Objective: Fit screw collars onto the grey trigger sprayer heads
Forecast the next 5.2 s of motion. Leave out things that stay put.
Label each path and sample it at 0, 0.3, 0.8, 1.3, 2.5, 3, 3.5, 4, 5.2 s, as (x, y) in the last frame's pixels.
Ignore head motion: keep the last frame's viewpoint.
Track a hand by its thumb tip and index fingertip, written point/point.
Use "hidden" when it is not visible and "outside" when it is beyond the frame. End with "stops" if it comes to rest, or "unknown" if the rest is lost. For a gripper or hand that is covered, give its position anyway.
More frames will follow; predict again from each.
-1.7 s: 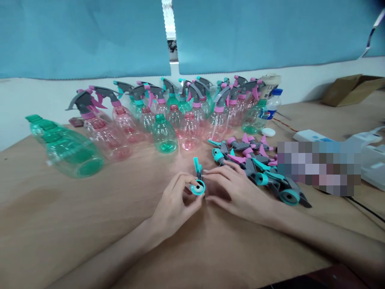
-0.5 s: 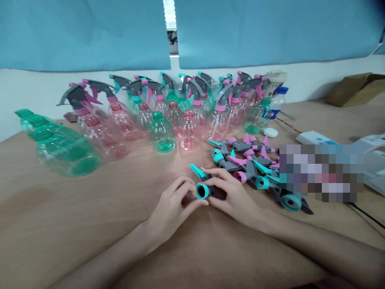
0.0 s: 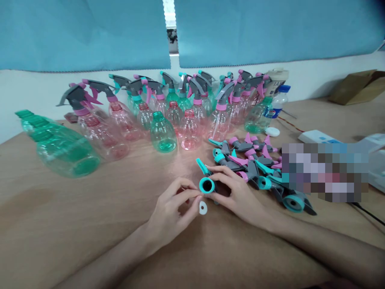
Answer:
grey sprayer head with teal collar: (207, 181) (208, 180) (209, 179) (206, 187) (203, 190) (203, 189) (204, 193) (205, 189) (204, 189)
white ring gasket: (203, 208) (203, 209) (203, 211) (199, 191) (204, 198) (204, 197) (205, 201) (206, 197) (205, 196)
left hand: (198, 198)/(204, 199) (202, 208)/(202, 202) (205, 209)/(199, 208) (194, 192)/(189, 194) (197, 200)/(205, 198) (200, 202)/(205, 197) (206, 216)/(210, 210) (203, 207)/(208, 198) (203, 207)/(206, 201)
right hand: (208, 192)/(204, 186) (210, 192)/(206, 186) (210, 191)/(207, 185) (208, 199)/(202, 191) (205, 203)/(199, 194) (206, 202)/(199, 194) (206, 205)/(201, 198) (206, 202)/(202, 194) (206, 202)/(201, 194)

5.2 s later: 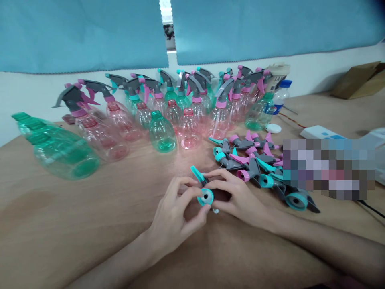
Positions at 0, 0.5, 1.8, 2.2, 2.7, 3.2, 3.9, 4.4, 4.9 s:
grey sprayer head with teal collar: (205, 189) (206, 189) (206, 186) (220, 180) (265, 160) (263, 162) hidden hidden hidden
white ring gasket: (206, 196) (206, 197) (206, 192) (220, 186) (263, 160) hidden hidden hidden hidden
grey sprayer head with pink collar: (248, 169) (248, 169) (248, 169) (248, 169) (248, 169) (248, 169) (250, 175) (248, 177) (237, 177)
left hand: (204, 207)/(207, 200) (205, 210)/(208, 204) (205, 208)/(203, 193) (201, 204)/(197, 188) (195, 195)/(194, 180) (197, 194)/(199, 184) (252, 182)/(246, 161) (252, 186)/(247, 164) (239, 183)/(238, 168)
right hand: (207, 201)/(202, 194) (207, 202)/(202, 195) (208, 197)/(203, 191) (223, 195)/(216, 184) (259, 169)/(253, 149) (255, 174)/(249, 153) (267, 207)/(260, 170) (261, 191)/(258, 168) (250, 172)/(246, 167)

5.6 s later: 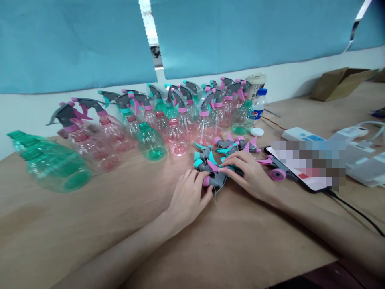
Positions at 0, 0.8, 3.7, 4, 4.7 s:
left hand: (209, 187)/(209, 179) (201, 169)/(197, 162) unknown

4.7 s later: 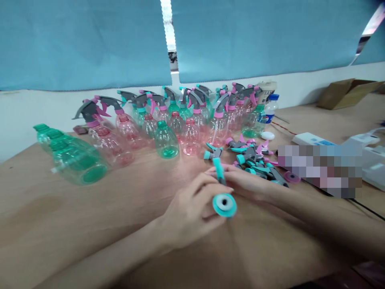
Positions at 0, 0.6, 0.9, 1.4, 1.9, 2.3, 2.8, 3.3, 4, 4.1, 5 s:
grey sprayer head with teal collar: (223, 193) (196, 182) (201, 184) (203, 185) (202, 185) (205, 184) (203, 183) (205, 181) (204, 186) stops
white ring gasket: (224, 202) (195, 186) (201, 189) (202, 191) (202, 190) (205, 190) (202, 188) (204, 185) (200, 190) (200, 191) (197, 194)
left hand: (227, 207)/(232, 195) (200, 194)/(196, 182) (201, 196)/(200, 184) (202, 201)/(199, 188) (201, 198)/(203, 190) (201, 201)/(206, 190) (199, 196)/(203, 187) (200, 198)/(205, 185) (198, 191)/(202, 191) (197, 192)/(201, 192) (196, 196)/(200, 199)
right hand: (208, 172)/(203, 176) (202, 202)/(196, 183) (202, 202)/(198, 183) (205, 198)/(196, 182) (206, 194)/(196, 183) (205, 194)/(199, 187) (205, 194)/(198, 186) (206, 191)/(201, 184) (205, 196)/(200, 188) stops

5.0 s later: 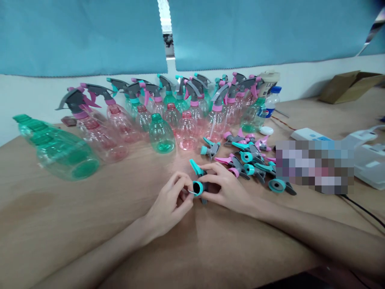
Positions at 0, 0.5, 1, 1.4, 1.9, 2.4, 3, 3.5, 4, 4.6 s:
white ring gasket: (192, 192) (191, 191) (190, 190) (189, 185) (197, 189) (199, 186) (200, 188) (200, 190) stops
left hand: (191, 194)/(195, 196) (194, 189)/(190, 194) (190, 187)/(189, 185) (188, 187)/(191, 183) (190, 189)/(195, 186) (197, 203)/(201, 196) (199, 201)/(203, 193) (200, 206)/(205, 196) (194, 204)/(199, 199) (197, 206)/(203, 196)

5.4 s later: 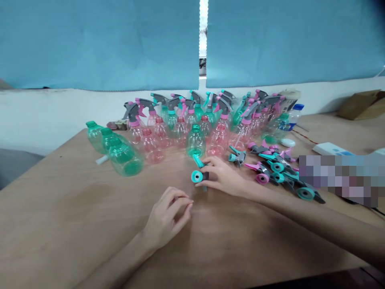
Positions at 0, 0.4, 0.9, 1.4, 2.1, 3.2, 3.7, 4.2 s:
grey sprayer head with teal collar: (200, 173) (195, 180) (196, 177) stops
grey sprayer head with teal collar: (237, 157) (237, 157) (237, 157) (235, 155) (247, 171) (248, 172) (247, 176) (247, 176)
left hand: (187, 205)/(192, 205) (189, 207)/(195, 208) (217, 202)/(222, 203) (255, 187)/(258, 190) (246, 178)/(245, 175) (247, 182)/(252, 175) (249, 186)/(250, 180) (249, 185)/(248, 179)
right hand: (199, 186)/(197, 177) (196, 191)/(190, 177) (244, 164)/(241, 161) (232, 162)/(234, 156) (249, 181)/(246, 174) (250, 180)/(246, 174) (248, 184)/(244, 177) (249, 185)/(244, 178)

